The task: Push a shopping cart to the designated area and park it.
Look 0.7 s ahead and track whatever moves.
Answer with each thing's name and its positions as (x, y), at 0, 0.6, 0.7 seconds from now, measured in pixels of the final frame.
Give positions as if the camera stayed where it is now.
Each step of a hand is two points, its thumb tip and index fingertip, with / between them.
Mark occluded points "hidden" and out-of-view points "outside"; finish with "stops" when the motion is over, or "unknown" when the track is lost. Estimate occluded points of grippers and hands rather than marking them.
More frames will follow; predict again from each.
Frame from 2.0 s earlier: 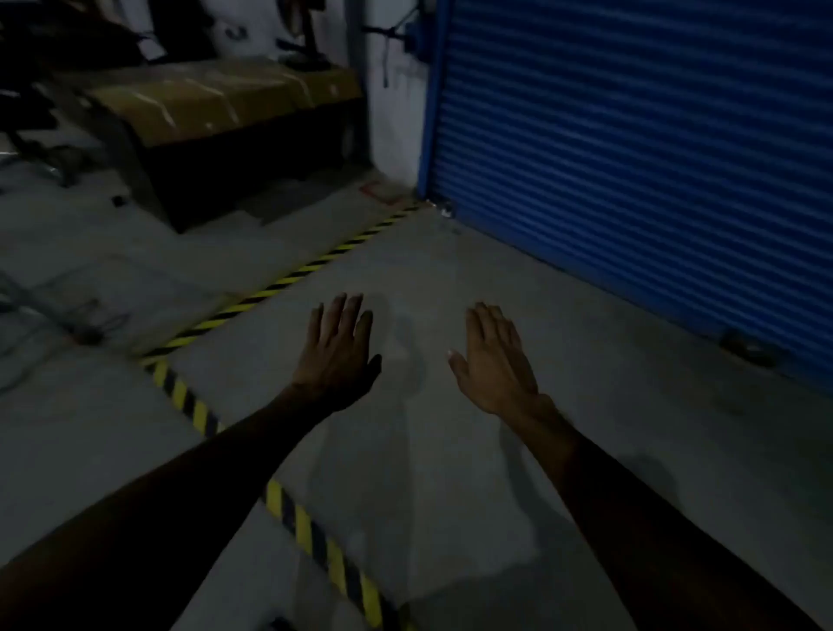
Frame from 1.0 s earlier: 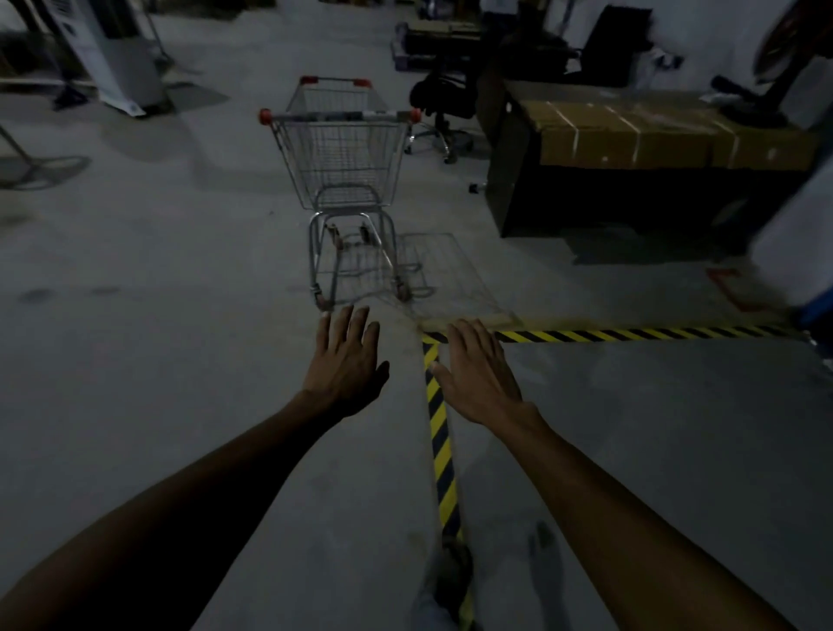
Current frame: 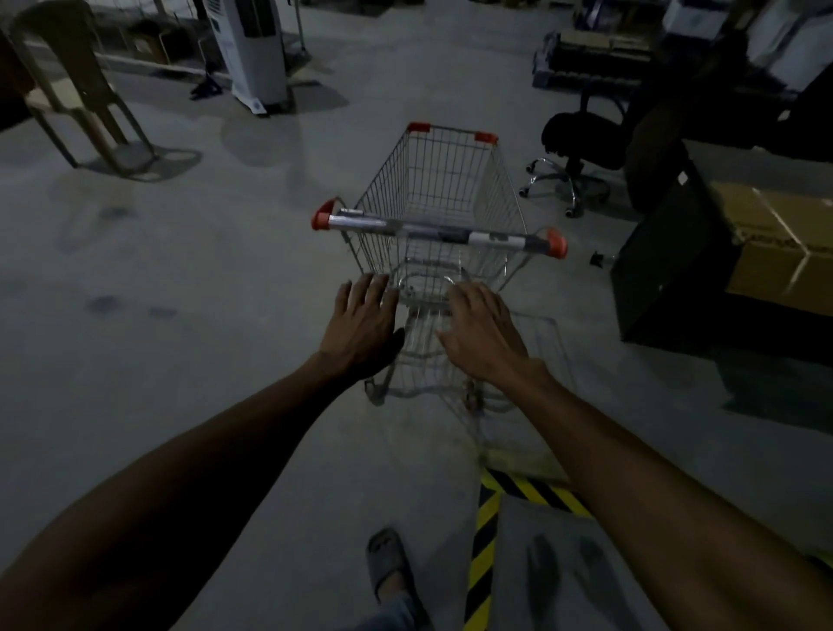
wire shopping cart with red corners: (436, 234) (435, 222) (436, 209)
left hand: (400, 327)/(389, 286) (401, 224)/(397, 218) (404, 206)/(396, 201)
right hand: (439, 328)/(454, 283) (444, 223)/(454, 220) (445, 205)/(453, 204)

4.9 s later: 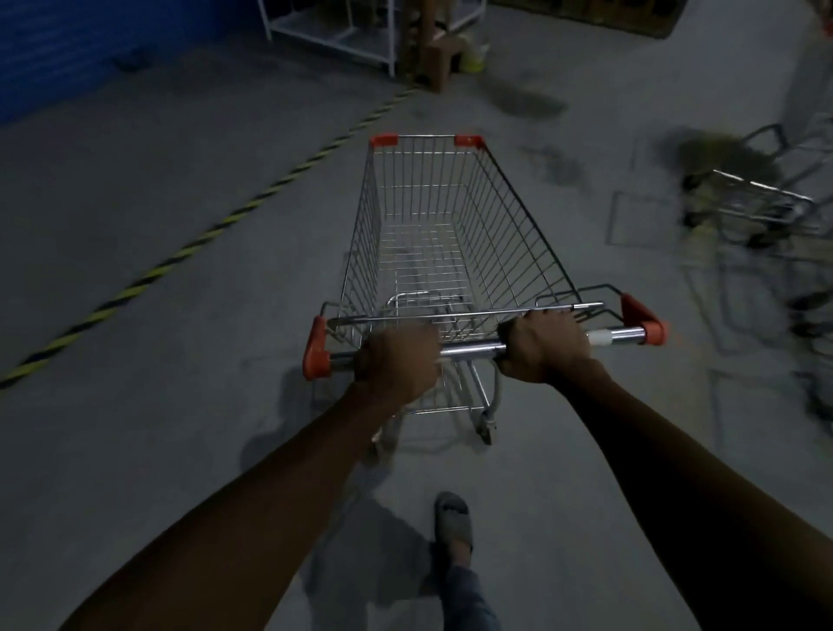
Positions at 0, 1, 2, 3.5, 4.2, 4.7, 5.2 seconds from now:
wire shopping cart with red corners: (436, 267) (436, 273) (343, 109) (253, 30) (244, 35) (241, 37) (237, 40)
left hand: (435, 358)/(427, 333) (446, 380)/(434, 367) (366, 173)/(360, 165) (241, 73)/(234, 68) (233, 79)/(228, 75) (235, 84)/(229, 81) (227, 87)/(221, 79)
right hand: (501, 351)/(514, 341) (501, 367)/(513, 352) (398, 164)/(405, 162) (273, 70)/(284, 70) (262, 75)/(278, 75) (265, 81)/(279, 82) (261, 83)/(275, 84)

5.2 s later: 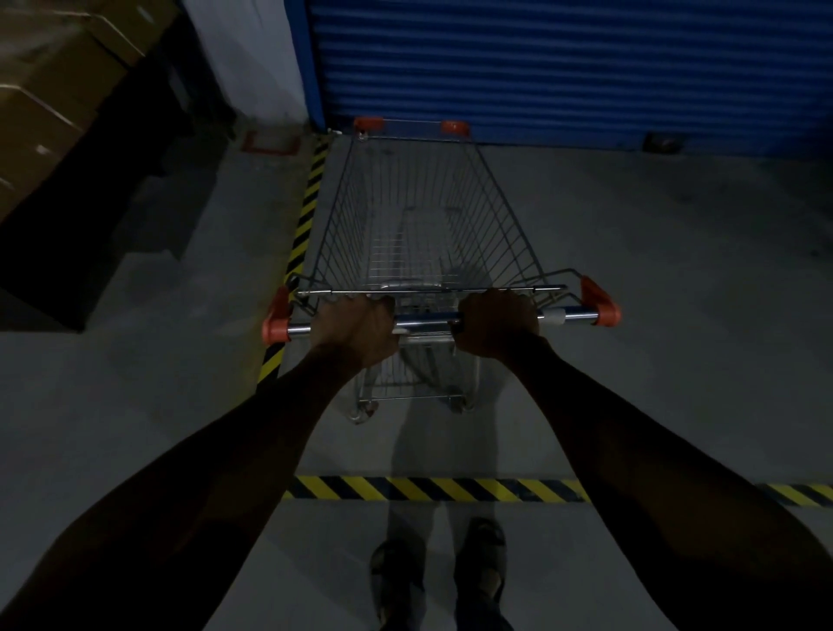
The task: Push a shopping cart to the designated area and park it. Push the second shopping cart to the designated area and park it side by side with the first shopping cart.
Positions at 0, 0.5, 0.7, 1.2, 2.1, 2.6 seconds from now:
wire shopping cart with red corners: (416, 250) (418, 259) (417, 264) (443, 290) hidden hidden
left hand: (392, 333)/(378, 313) (385, 343)/(372, 321) (392, 347)/(386, 304) (600, 375)/(611, 330) outside unknown
right hand: (455, 325)/(473, 317) (447, 337)/(468, 326) (447, 344)/(459, 326) (619, 367)/(656, 335) unknown

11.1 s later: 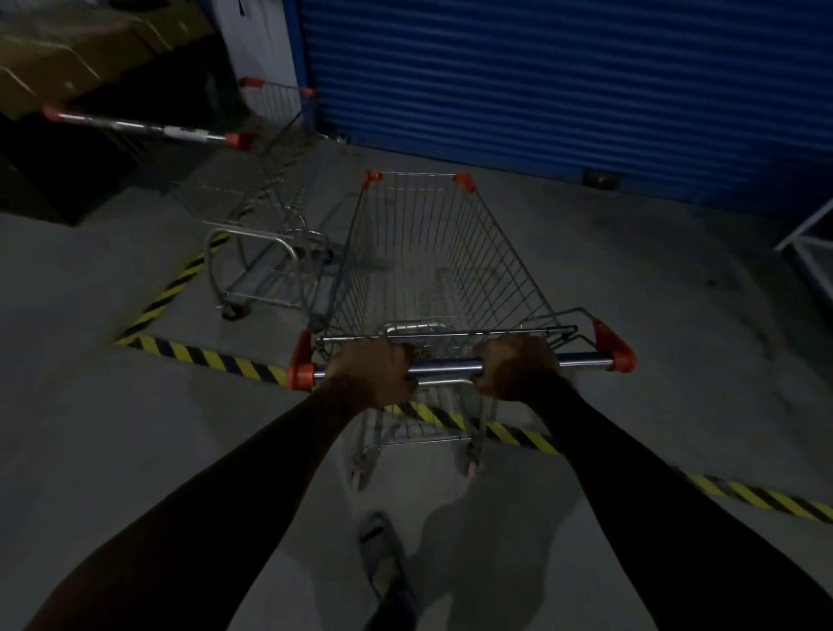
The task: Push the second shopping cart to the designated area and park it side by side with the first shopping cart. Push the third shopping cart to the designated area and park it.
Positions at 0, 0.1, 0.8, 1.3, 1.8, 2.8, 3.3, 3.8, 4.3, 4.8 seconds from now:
wire shopping cart with red corners: (427, 293) (430, 260) (419, 147) (394, 118) (372, 117) (368, 124) (399, 221) (399, 221) hidden hidden
left hand: (414, 382)/(404, 359) (420, 344)/(410, 326) (423, 195)/(415, 182) (375, 159)/(371, 152) (342, 155)/(339, 154) (351, 165)/(349, 151) (425, 173)/(434, 158) (610, 294)/(634, 281) (742, 524)/(795, 543) outside
right hand: (483, 386)/(495, 375) (477, 344)/(487, 336) (461, 193)/(470, 195) (417, 164)/(425, 162) (389, 164)/(399, 166) (383, 175)/(396, 172) (447, 166)/(465, 158) (647, 311)/(677, 330) (774, 625)/outside outside

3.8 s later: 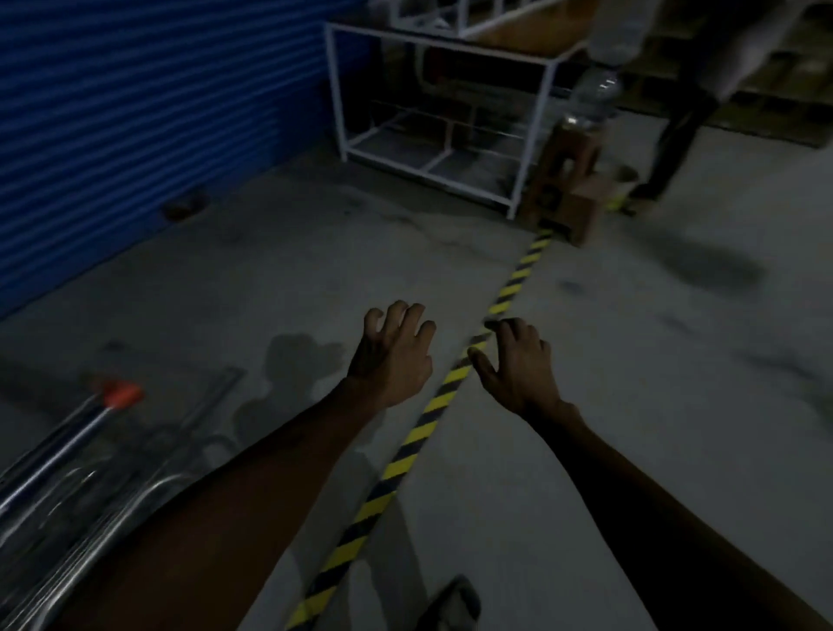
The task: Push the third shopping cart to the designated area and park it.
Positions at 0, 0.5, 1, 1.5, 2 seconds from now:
left hand: (426, 358)/(422, 326) (656, 403)/(672, 378) (816, 449)/outside outside outside
right hand: (473, 347)/(490, 330) (738, 442)/(769, 438) outside outside outside

